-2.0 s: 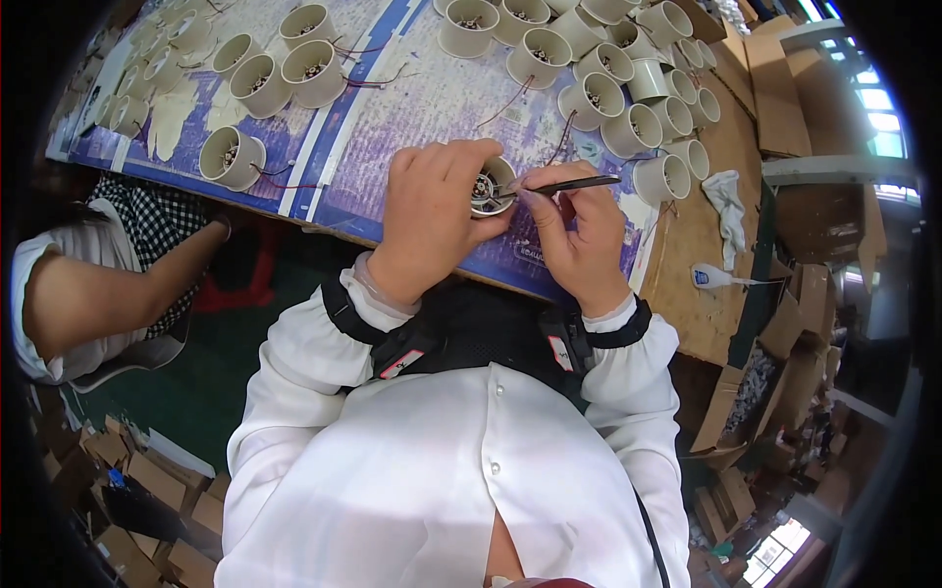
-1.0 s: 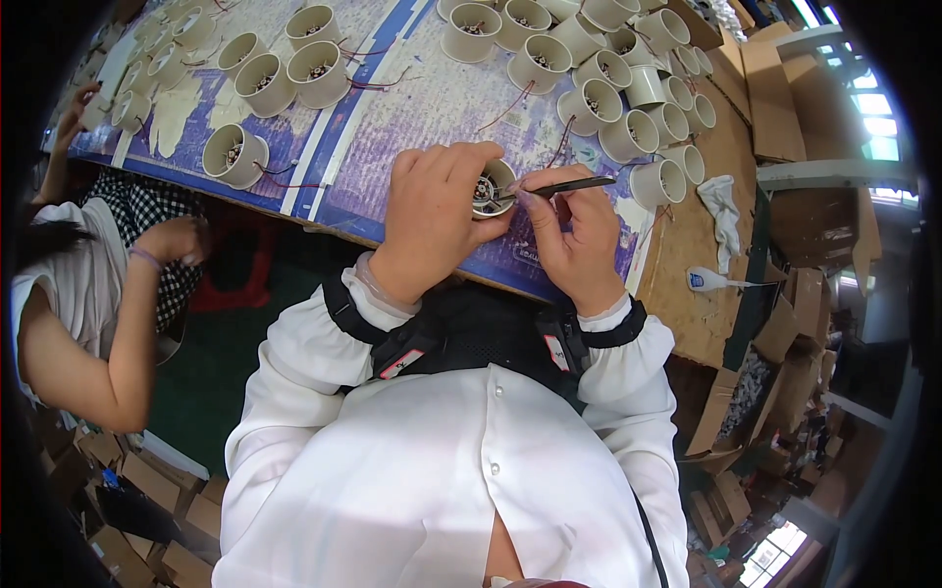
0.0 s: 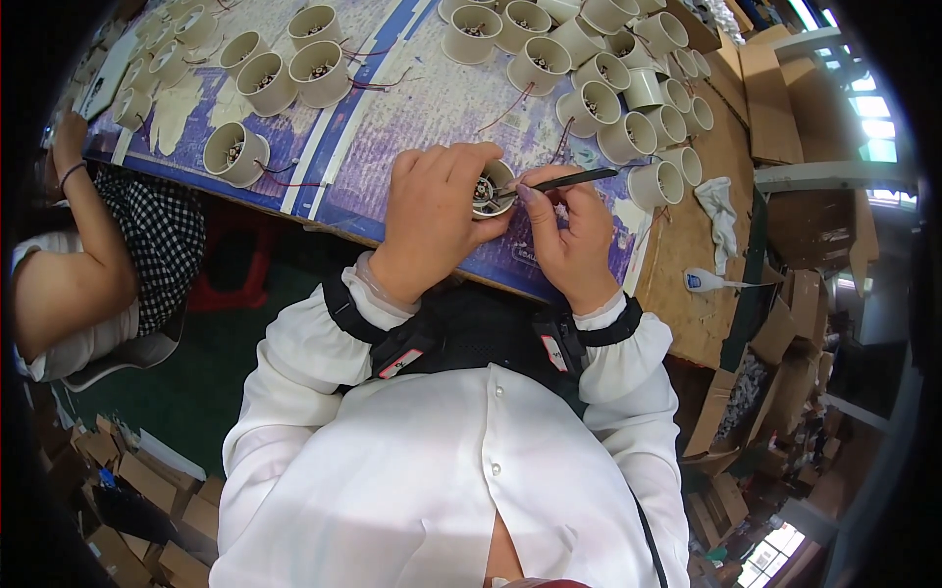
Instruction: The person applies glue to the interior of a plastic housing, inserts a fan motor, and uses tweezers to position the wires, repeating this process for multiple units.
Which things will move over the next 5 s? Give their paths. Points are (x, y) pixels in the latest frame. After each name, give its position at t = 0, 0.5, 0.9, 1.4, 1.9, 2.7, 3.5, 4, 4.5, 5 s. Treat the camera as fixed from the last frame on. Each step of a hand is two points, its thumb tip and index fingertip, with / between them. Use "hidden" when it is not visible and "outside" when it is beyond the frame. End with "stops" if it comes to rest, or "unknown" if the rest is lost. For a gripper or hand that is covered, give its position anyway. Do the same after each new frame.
beige plastic fan housing with wires: hidden hidden hidden (462, 161) (423, 144) (442, 151) (437, 155) (446, 159) (462, 166) (465, 166)
dark teal tweezers: (562, 181) (560, 188) (544, 179) (582, 211) (617, 242) stops
small white glue bottle: (704, 281) (704, 281) (704, 281) (704, 281) (704, 281) (585, 231) (571, 243) (566, 239) (575, 238) (583, 238)
right hand: (524, 190)/(523, 181) (521, 196)/(524, 185) (518, 195)/(519, 181) (635, 238)/(638, 221) (694, 286)/(708, 286) (573, 245)/(582, 214) (564, 255)/(572, 226) (560, 252)/(567, 223) (571, 252)/(579, 224) (581, 251)/(589, 223)

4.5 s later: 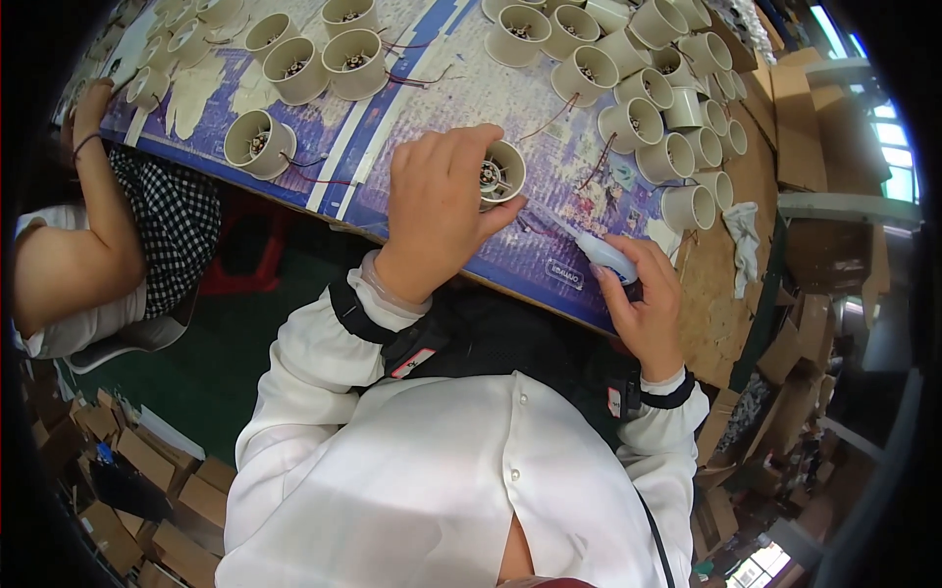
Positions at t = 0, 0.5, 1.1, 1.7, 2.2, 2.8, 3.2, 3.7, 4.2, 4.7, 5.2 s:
beige plastic fan housing with wires: (499, 173) (500, 174) (501, 173) (501, 173) (501, 172) (500, 173) (493, 174) (494, 177) (349, 104) (328, 114) (328, 114)
small white glue bottle: (606, 256) (613, 256) (619, 256) (621, 256) (621, 256) (620, 256) (634, 266) (660, 260) (656, 267) (728, 313) (718, 306)
left hand: (511, 199)/(498, 134) (515, 202)/(505, 134) (516, 201)/(505, 136) (517, 202)/(506, 136) (518, 202)/(507, 134) (517, 207)/(501, 136) (526, 225)/(497, 134) (515, 210)/(497, 133) (387, 131)/(364, 75) (457, 141)/(437, 74) (671, 209)/(693, 187)
right hand: (601, 269)/(612, 242) (612, 270)/(623, 243) (623, 269)/(632, 246) (625, 270)/(637, 244) unknown

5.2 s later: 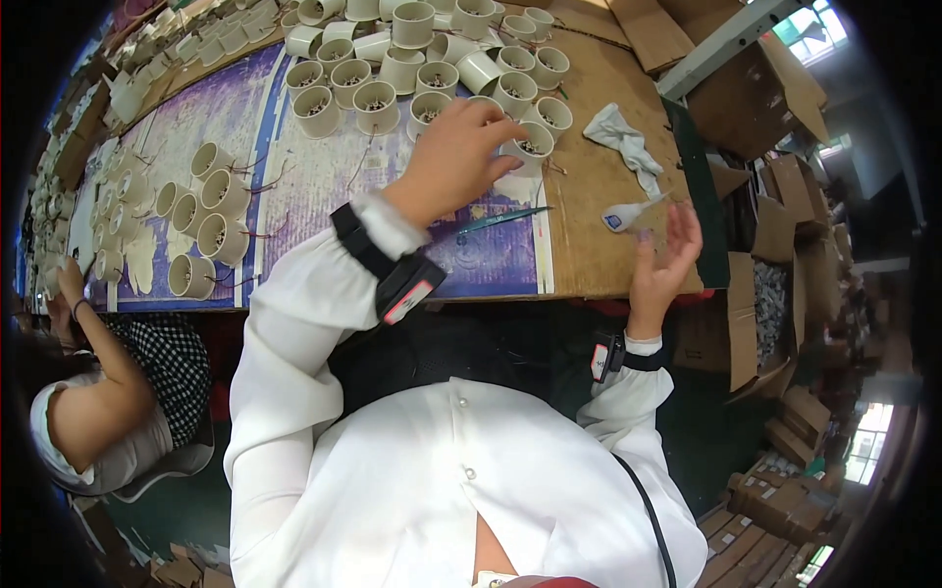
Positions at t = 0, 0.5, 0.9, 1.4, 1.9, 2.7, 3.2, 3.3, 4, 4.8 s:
beige plastic fan housing with wires: (527, 148) (428, 184) (349, 230) (352, 233) (361, 241) (352, 239) (351, 246) (352, 245) (353, 246) (351, 253)
left hand: (510, 160)/(516, 129) (417, 204)/(416, 193) (335, 258)/(328, 237) (377, 258)/(343, 201) (377, 258)/(353, 208) (374, 264)/(347, 209) (375, 267)/(345, 212) (375, 267)/(344, 211) (376, 270)/(346, 212) (377, 275)/(348, 216)
right hand: (643, 227)/(678, 210) (500, 251)/(485, 234) (512, 237)/(498, 221) (392, 241)/(384, 223) (396, 242)/(391, 228) (399, 244)/(386, 237) (397, 252)/(391, 240) (397, 251)/(390, 238) stops

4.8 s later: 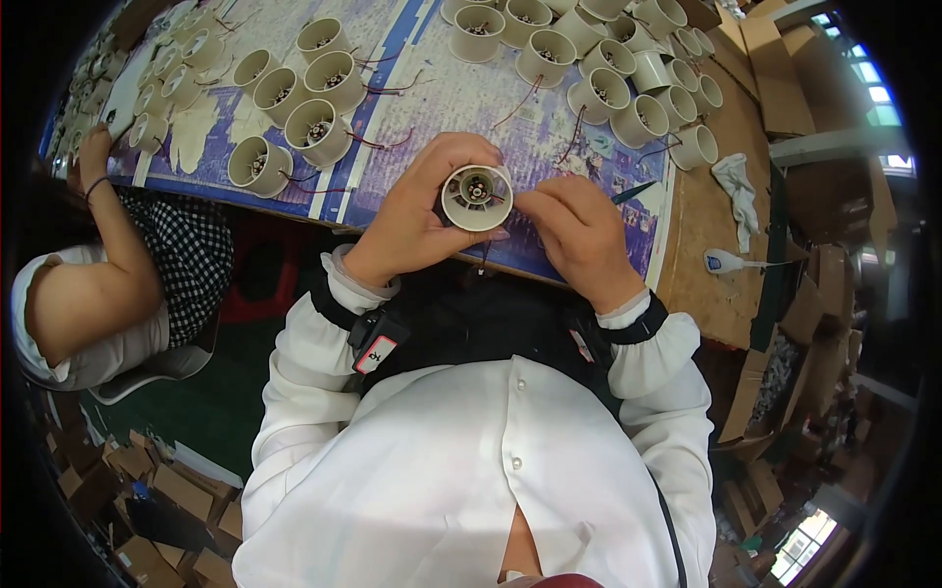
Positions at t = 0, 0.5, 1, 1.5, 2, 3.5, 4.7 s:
beige plastic fan housing with wires: (477, 198) (481, 189) (481, 186) (482, 191) (472, 189) (493, 163) (501, 196)
right hand: (534, 215)/(523, 198) (519, 205)/(511, 205) (535, 215)/(525, 203) (517, 208)/(513, 203) (514, 205)/(514, 202) (563, 159)/(543, 171) (533, 210)/(535, 204)

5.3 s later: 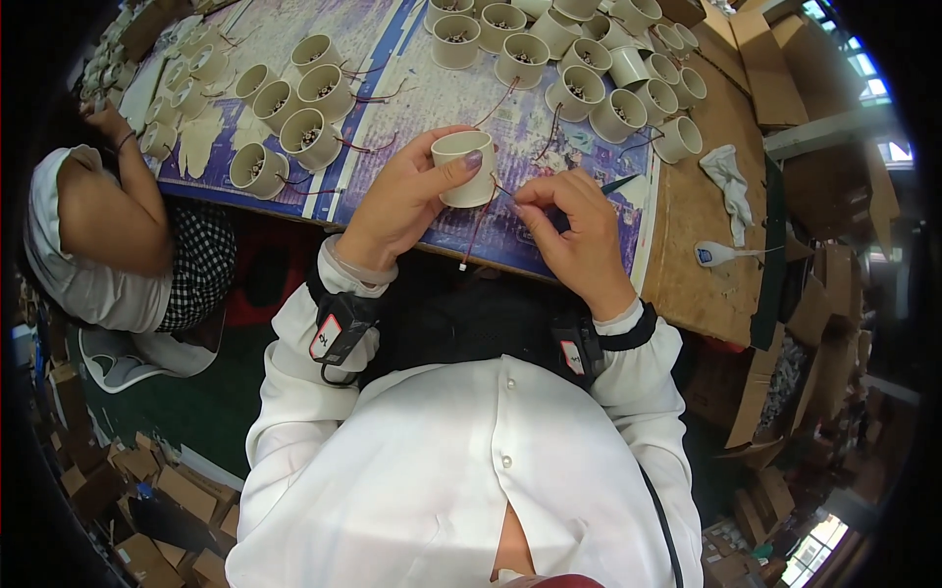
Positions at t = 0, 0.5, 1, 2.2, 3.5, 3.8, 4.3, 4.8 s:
beige plastic fan housing with wires: (465, 168) (469, 169) (482, 174) (485, 174) (490, 205) (475, 178) stops
dark teal tweezers: (614, 185) (614, 185) (614, 185) (614, 185) (584, 201) (578, 203) (571, 147) (541, 160)
left hand: (469, 156)/(477, 132) (464, 154)/(479, 126) (474, 167)/(494, 122) (464, 130)/(500, 147) (497, 226)/(499, 173) (488, 195)/(474, 138) (487, 200)/(472, 142) (491, 202)/(476, 141)
right hand: (524, 208)/(524, 194) (520, 192)/(516, 180) (569, 188)/(541, 194) (526, 151)/(510, 148) (626, 216)/(605, 190) (620, 217)/(602, 192) (538, 158)/(536, 146) (517, 160)/(522, 150)

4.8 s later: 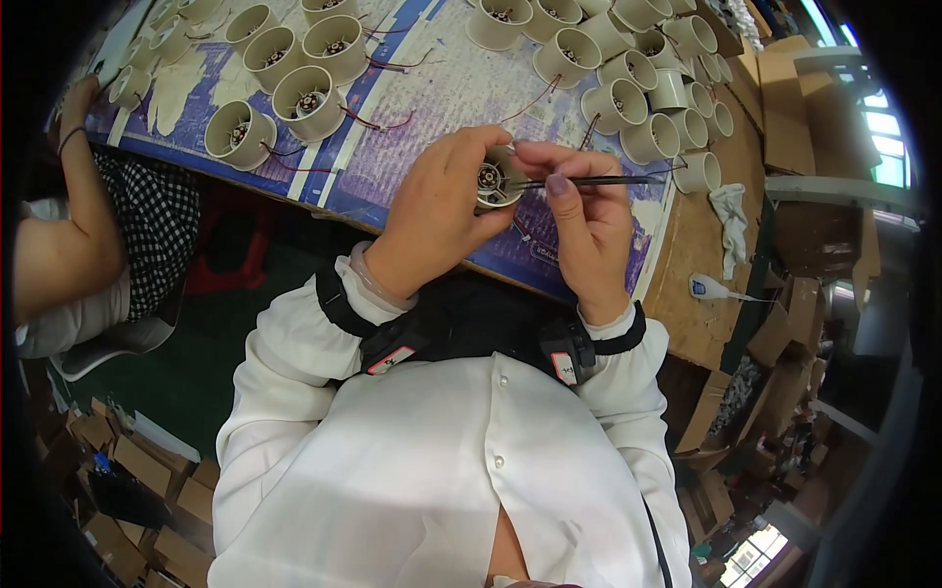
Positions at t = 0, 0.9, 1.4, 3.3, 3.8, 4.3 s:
dark teal tweezers: (586, 181) (580, 185) (576, 185) (570, 192) stops
right hand: (561, 175)/(564, 163) (535, 182)/(539, 175) (534, 182)/(538, 177) (527, 186)/(533, 178) (517, 188)/(524, 178) (517, 187)/(528, 177)

